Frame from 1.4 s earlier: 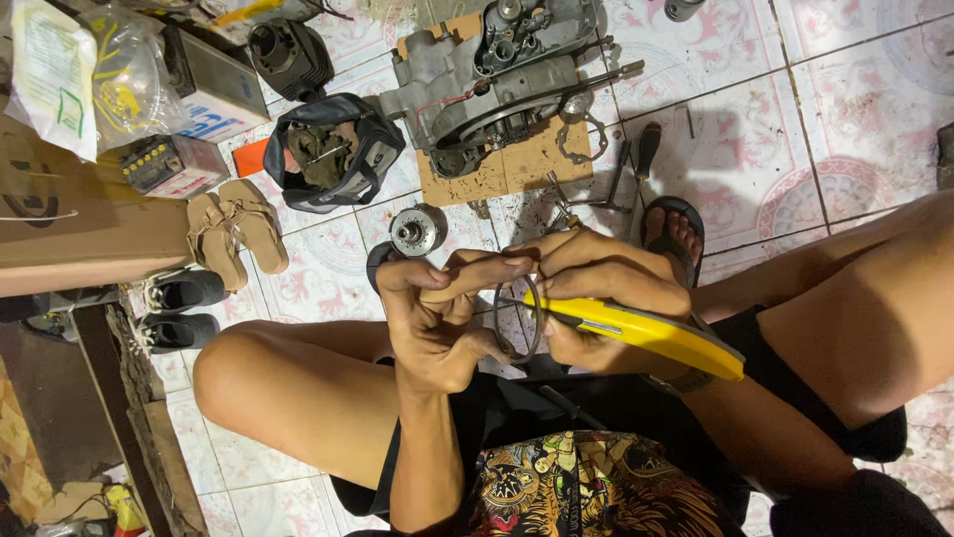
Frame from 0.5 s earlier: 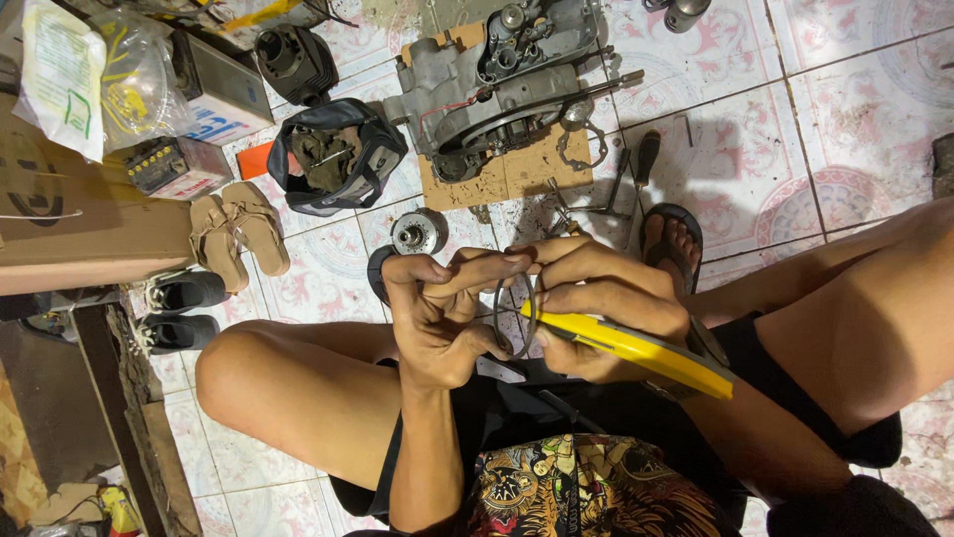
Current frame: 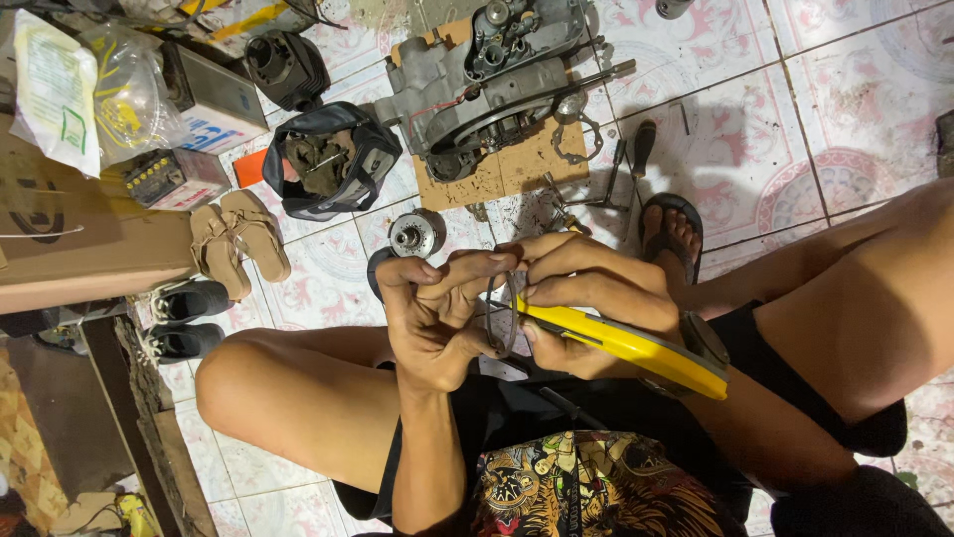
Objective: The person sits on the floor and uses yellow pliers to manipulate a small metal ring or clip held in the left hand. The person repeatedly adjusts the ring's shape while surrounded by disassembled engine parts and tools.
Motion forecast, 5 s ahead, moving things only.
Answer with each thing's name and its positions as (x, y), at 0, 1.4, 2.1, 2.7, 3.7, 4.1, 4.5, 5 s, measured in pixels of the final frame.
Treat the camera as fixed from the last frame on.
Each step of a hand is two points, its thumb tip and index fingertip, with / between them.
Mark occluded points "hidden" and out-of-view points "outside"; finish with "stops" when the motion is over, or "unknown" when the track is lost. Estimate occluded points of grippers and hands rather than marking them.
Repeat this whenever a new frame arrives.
yellow utility knife: (626, 342) (645, 306) (616, 319) (617, 319) (630, 322) stops
thin metal ring: (502, 313) (514, 296) (506, 300) (502, 301) (509, 306) (502, 308) (500, 303) (494, 303)
left hand: (500, 346)/(427, 277) (528, 362)/(441, 237) (512, 355)/(421, 249) (509, 352)/(418, 259) (517, 350)/(423, 280) (514, 350)/(419, 274) (510, 351)/(420, 271) (502, 368)/(416, 263)
right hand: (519, 323)/(530, 302) (537, 282)/(544, 260) (522, 309)/(538, 273) (508, 317)/(522, 284) (518, 303)/(537, 281) (515, 311)/(533, 293) (525, 304)/(544, 284) (532, 295)/(549, 282)

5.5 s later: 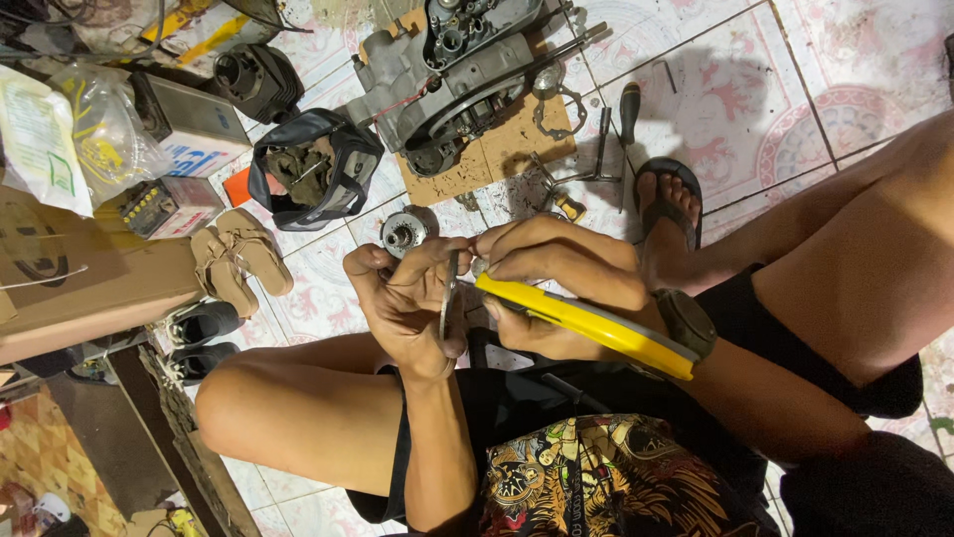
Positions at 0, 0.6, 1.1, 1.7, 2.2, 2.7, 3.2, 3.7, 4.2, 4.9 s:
yellow utility knife: (587, 321) (586, 325) (589, 326) (583, 332) (585, 332) (585, 332) (595, 320) (588, 337) stops
thin metal ring: (449, 297) (447, 302) (450, 301) (446, 304) (447, 305) (446, 307) (454, 318) (448, 316) stops
left hand: (462, 352)/(380, 259) (463, 367)/(382, 266) (464, 355)/(386, 265) (460, 344)/(384, 266) (467, 349)/(385, 265) (471, 363)/(385, 266) (483, 371)/(382, 272) (476, 364)/(386, 256) (468, 357)/(384, 260) (471, 312)/(386, 280)
right hand: (486, 295)/(497, 283) (483, 307)/(501, 285) (485, 298)/(498, 286) (478, 312)/(489, 295) (479, 315)/(492, 298) (478, 315)/(491, 299) (488, 308)/(500, 292) (482, 316)/(499, 301) (486, 323)/(499, 306) (490, 333)/(485, 299)

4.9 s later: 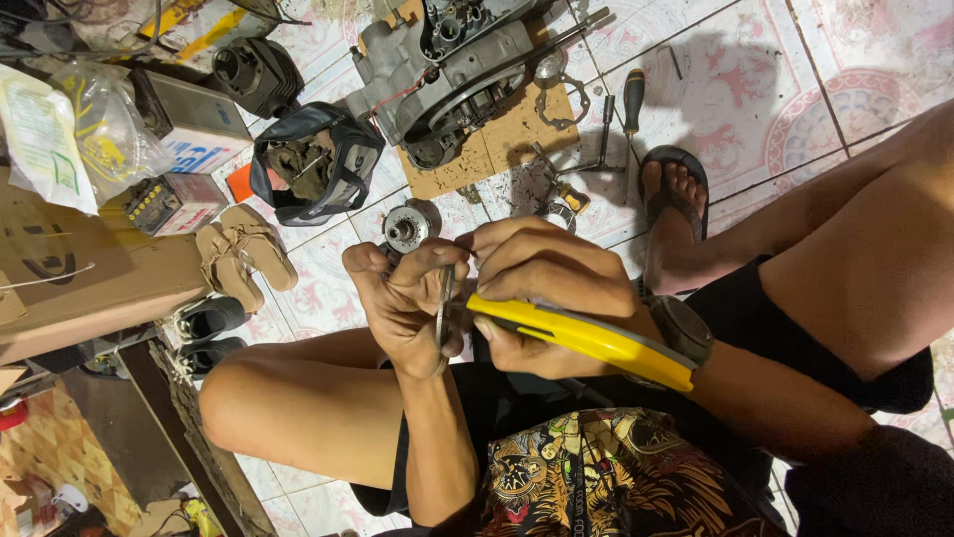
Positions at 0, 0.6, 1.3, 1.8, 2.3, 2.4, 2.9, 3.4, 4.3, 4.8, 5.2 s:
yellow utility knife: (584, 336) (590, 304) (580, 310) (568, 322) (576, 323) (577, 329) (580, 336) (586, 338) (588, 331) (589, 332) (592, 338)
thin metal ring: (444, 309) (467, 314) (438, 325) (445, 322) (446, 324) (446, 327) (446, 332) (456, 326) stops
left hand: (469, 307)/(382, 276) (469, 353)/(389, 301) (437, 366)/(359, 320) (438, 370)/(365, 318) (434, 369)/(369, 320) (436, 368)/(368, 322) (433, 377)/(368, 321) (444, 366)/(375, 310) (451, 363)/(382, 310) stops
right hand: (483, 330)/(479, 295) (484, 299)/(488, 271) (484, 315)/(487, 287) (472, 328)/(471, 297) (477, 324)/(477, 303) (475, 337)/(476, 312) (471, 341)/(472, 320) (478, 340)/(474, 312) (486, 332)/(477, 301) (488, 331)/(480, 303) (490, 341)/(477, 315)

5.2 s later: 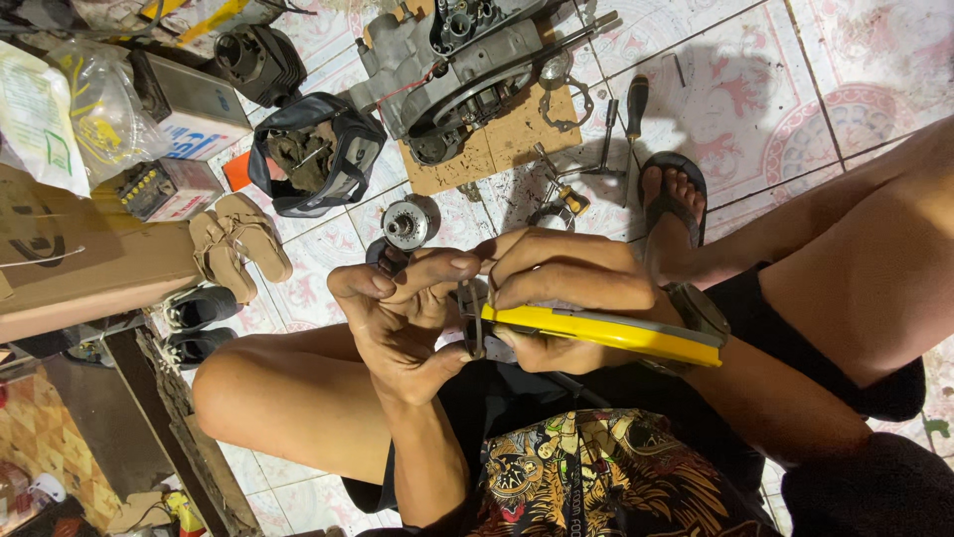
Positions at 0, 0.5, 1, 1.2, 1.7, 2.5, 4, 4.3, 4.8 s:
yellow utility knife: (605, 331) (606, 328) (603, 328) (600, 322) (605, 320) (588, 315) (579, 324) (584, 324) (589, 318)
thin metal ring: (471, 318) (469, 313) (467, 311) (469, 310) (469, 313) (459, 293) (462, 294) (461, 289) (464, 284)
left hand: (461, 358)/(387, 301) (460, 355)/(387, 294) (457, 355)/(385, 294) (457, 351)/(387, 291) (460, 360)/(382, 295) (464, 346)/(376, 290) (462, 353)/(379, 284) (462, 350)/(378, 275) (466, 344)/(381, 272)
right hand: (502, 331)/(490, 305) (504, 325)/(496, 297) (501, 328)/(491, 295) (499, 326)/(492, 284) (496, 318)/(493, 286) (487, 321)/(486, 284) (483, 314)/(482, 281) (485, 312)/(483, 279) (492, 299)/(490, 270)

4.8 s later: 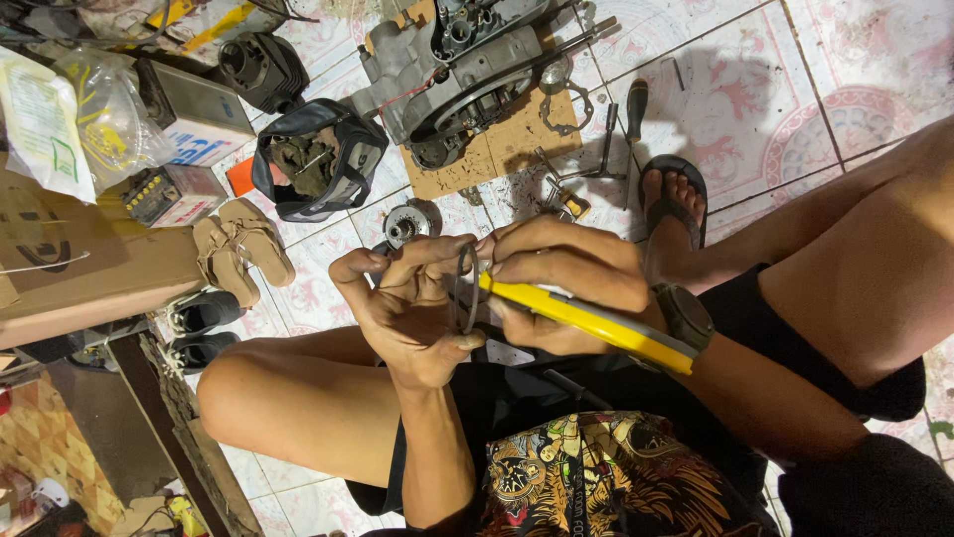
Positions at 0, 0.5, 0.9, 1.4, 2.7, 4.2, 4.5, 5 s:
yellow utility knife: (590, 321) (589, 316) (601, 283) (610, 270) (592, 308) (584, 312) (592, 300) (611, 278)
thin metal ring: (467, 288) (473, 279) (483, 275) (479, 275) (474, 284) (474, 288) (480, 283) (490, 272)
left hand: (469, 346)/(384, 276) (484, 328)/(392, 267) (499, 328)/(408, 241) (501, 333)/(448, 219) (504, 333)/(459, 244) (505, 335)/(457, 249) (511, 330)/(465, 252) (506, 328)/(477, 243)
right hand: (495, 302)/(492, 273) (494, 295)/(495, 265) (502, 260)/(505, 235) (504, 255)/(513, 233) (491, 299)/(495, 264) (488, 318)/(491, 277) (495, 275)/(501, 252) (512, 250)/(516, 231)

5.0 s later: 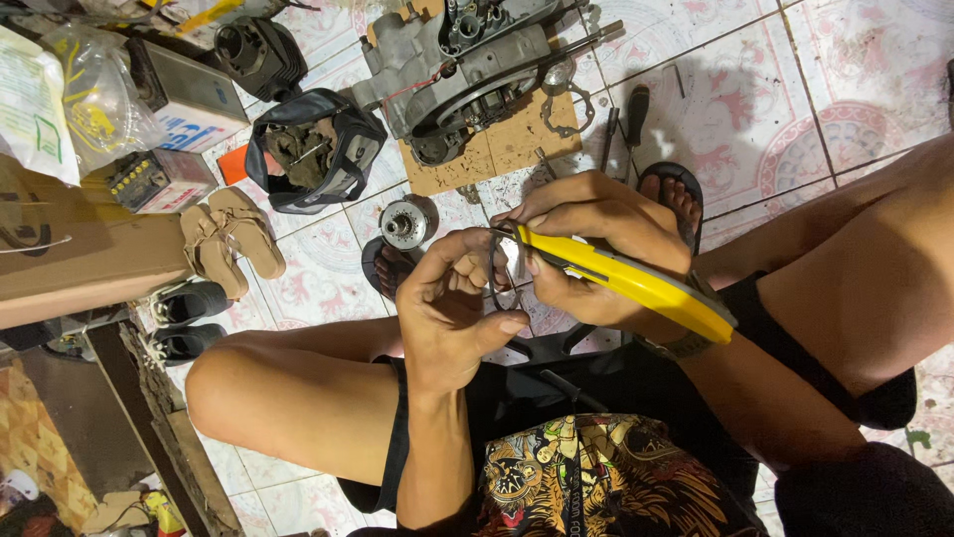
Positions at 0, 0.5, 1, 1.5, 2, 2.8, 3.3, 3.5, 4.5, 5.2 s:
yellow utility knife: (630, 279) (634, 282) (627, 286) (611, 314) (595, 320) (584, 325) (588, 329) (598, 333) (600, 334) (588, 330)
thin metal ring: (504, 268) (506, 271) (494, 282) (487, 288) (480, 294) (471, 298) (477, 301) (479, 303) (480, 301) (476, 293)
left hand: (518, 326)/(488, 239) (524, 323)/(450, 208) (517, 332)/(483, 232) (507, 339)/(475, 244) (501, 339)/(472, 247) (510, 339)/(459, 249) (518, 345)/(462, 252) (521, 350)/(466, 255) (524, 351)/(470, 253) (516, 329)/(464, 249)
right hand: (530, 247)/(535, 228) (528, 266)/(534, 230) (522, 279)/(524, 244) (513, 299)/(513, 269) (504, 308)/(502, 272) (501, 327)/(498, 279) (493, 330)/(502, 293) (494, 324)/(500, 298) (498, 316)/(501, 299) (490, 309)/(499, 283)

